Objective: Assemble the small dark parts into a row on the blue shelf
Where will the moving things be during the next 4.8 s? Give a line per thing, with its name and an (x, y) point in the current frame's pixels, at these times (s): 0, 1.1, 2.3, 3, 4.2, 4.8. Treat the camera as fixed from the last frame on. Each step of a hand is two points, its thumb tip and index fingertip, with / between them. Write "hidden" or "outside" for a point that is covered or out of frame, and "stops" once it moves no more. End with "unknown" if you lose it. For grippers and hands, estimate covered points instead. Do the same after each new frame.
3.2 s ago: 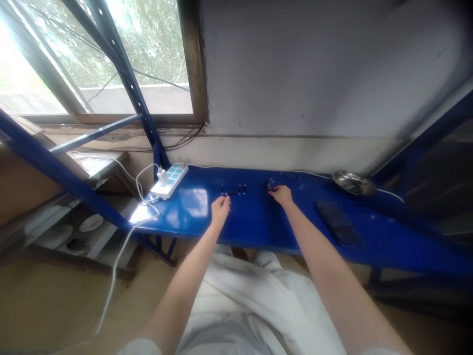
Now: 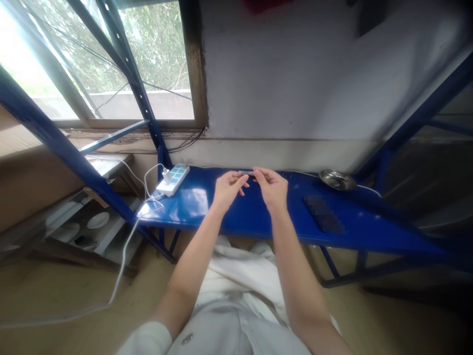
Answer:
small dark capped tube: (249, 174) (254, 167) (262, 185) stops
left hand: (247, 176)/(244, 177) (227, 183)/(227, 182) (221, 198)/(222, 196) (221, 198)/(222, 196) (239, 190)/(236, 179) (236, 187)/(237, 185)
right hand: (256, 172)/(254, 170) (250, 172)/(252, 173) (260, 188)/(260, 189) (259, 189)/(260, 190) (267, 192)/(267, 194) (254, 189)/(251, 193)

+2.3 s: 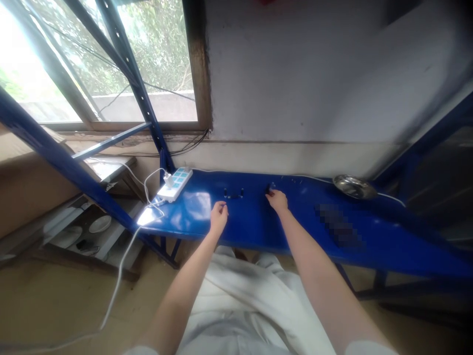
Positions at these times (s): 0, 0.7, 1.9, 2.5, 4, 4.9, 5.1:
small dark capped tube: (242, 192) (242, 192) hidden hidden (248, 185) (253, 187) (256, 183)
left hand: (225, 206)/(226, 204) (225, 206)/(226, 204) (245, 198)/(242, 185) (241, 194)/(242, 191) (243, 179)/(240, 190) (247, 182)/(244, 181) (246, 183)/(242, 184)
right hand: (267, 195)/(268, 196) (267, 195)/(268, 196) (275, 200)/(275, 202) (261, 198)/(259, 201) (256, 179)/(259, 195) (255, 190)/(253, 189) (257, 189)/(256, 188)

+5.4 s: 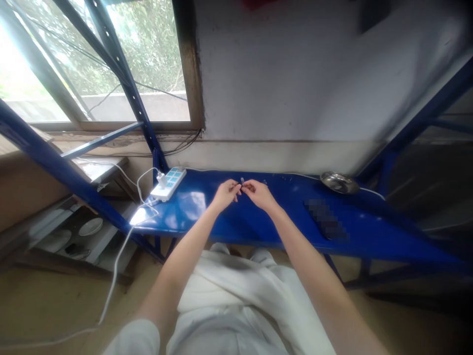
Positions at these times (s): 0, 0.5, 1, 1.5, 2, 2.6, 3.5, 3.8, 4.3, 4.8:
small dark capped tube: (242, 183) (243, 188) (263, 194) stops
small dark tube with clear tip: hidden hidden hidden (224, 194) (224, 194) (224, 194) hidden hidden (239, 187) (244, 193)
small black cap: hidden hidden hidden (229, 194) (229, 194) (229, 194) hidden hidden (234, 187) (238, 190)
left hand: (241, 186)/(239, 188) (242, 190)/(242, 189) (231, 202)/(232, 203) (227, 203)/(227, 205) (227, 203)/(228, 206) (227, 204)/(228, 206) (229, 202)/(230, 192) (230, 201)/(233, 199) (235, 184)/(235, 186) (242, 188)/(240, 187)
right hand: (242, 189)/(242, 188) (241, 194)/(244, 196) (259, 195)/(262, 198) (259, 196)/(260, 198) (258, 196)/(259, 198) (263, 196)/(264, 200) (265, 198)/(264, 200) (255, 195)/(253, 198) (251, 189)/(250, 192) (251, 182)/(249, 195)

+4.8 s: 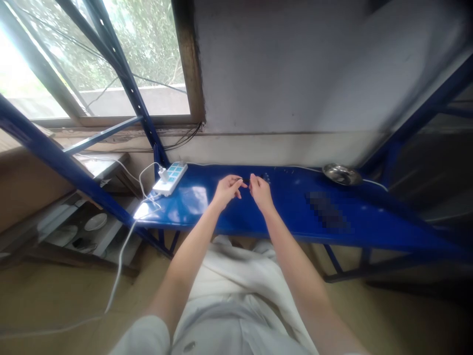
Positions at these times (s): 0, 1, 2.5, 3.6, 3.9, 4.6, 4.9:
small dark tube with clear tip: (246, 185) (249, 184) (269, 191) stops
small black cap: (240, 182) (241, 185) (261, 190) stops
small black cap: (220, 182) (220, 182) (220, 182) hidden hidden (233, 182) (233, 177)
small dark tube with clear tip: (220, 186) (220, 186) (220, 186) hidden hidden (236, 183) (237, 177)
left hand: (243, 180)/(242, 180) (241, 185)/(242, 180) (263, 192)/(262, 191) (234, 172)/(233, 167) (223, 181)/(223, 178) (230, 173)/(235, 178) (230, 169)/(234, 177)
right hand: (252, 174)/(251, 188) (252, 178)/(251, 191) (269, 194)/(268, 194) (273, 191)/(272, 192) (262, 183)/(260, 184) (239, 175)/(241, 189) (240, 178)/(241, 187)

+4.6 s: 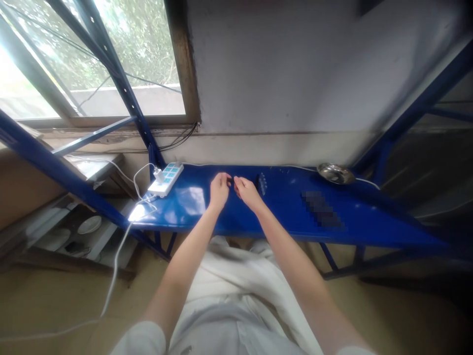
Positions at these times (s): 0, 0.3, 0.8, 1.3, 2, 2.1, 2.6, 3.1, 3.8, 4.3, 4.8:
small black cap: (228, 182) (228, 178) (226, 178) (220, 182) (224, 190) (223, 191) (224, 189) (224, 189) (222, 187) (219, 183) (214, 186)
left hand: (225, 173)/(230, 179) (225, 170)/(230, 177) (226, 171)/(228, 176) (223, 179)/(221, 180) (225, 192)/(225, 192) (225, 192)/(225, 194) (217, 193)/(217, 191) (215, 197)/(217, 196) (221, 189)/(224, 188) (223, 183)/(222, 182) (216, 185)/(214, 185)
right hand: (234, 176)/(236, 190) (235, 178)/(236, 188) (237, 182)/(236, 182) (236, 189)/(234, 189) (232, 191)/(232, 192) (233, 192)/(232, 193) (236, 192)/(239, 186) (244, 195)/(242, 195) (238, 195)/(238, 193) (233, 192)/(233, 194) (228, 188)/(230, 185)

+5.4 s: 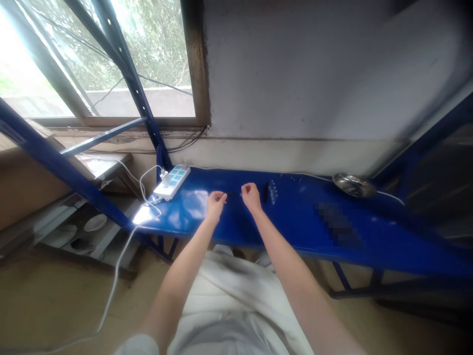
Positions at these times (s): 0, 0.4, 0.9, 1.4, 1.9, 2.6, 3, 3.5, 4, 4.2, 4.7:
small dark tube with clear tip: (274, 199) (274, 199) (274, 199) (274, 199) (274, 199) (274, 199) (274, 199) (276, 202) (275, 203) (275, 204) (261, 199)
small black cap: (268, 198) (268, 198) (268, 198) (268, 198) (268, 198) (268, 198) (268, 198) (268, 198) (259, 198) (253, 198) (247, 196)
small black cap: (223, 196) (229, 195) (236, 196) (238, 189) (221, 185) stops
small dark tube with clear tip: (243, 190) (242, 191) (242, 195) (241, 192) (221, 188) (219, 194) stops
left hand: (226, 195)/(223, 195) (230, 194)/(227, 194) (235, 194)/(234, 193) (242, 193)/(240, 194) (223, 187)/(222, 189) (221, 194)/(219, 195) (250, 203)/(249, 194) (264, 205)/(269, 198) (259, 200)/(261, 199) (256, 198)/(256, 197) (251, 197)/(251, 195)
right hand: (243, 187)/(243, 187) (246, 189)/(247, 191) (245, 191)/(247, 193) (243, 190)/(245, 198) (245, 197)/(244, 197) (262, 183)/(260, 185) (291, 196)/(288, 195) (275, 204)/(277, 202) (272, 203)/(274, 203) (273, 202)/(274, 203) (259, 200)/(260, 203)

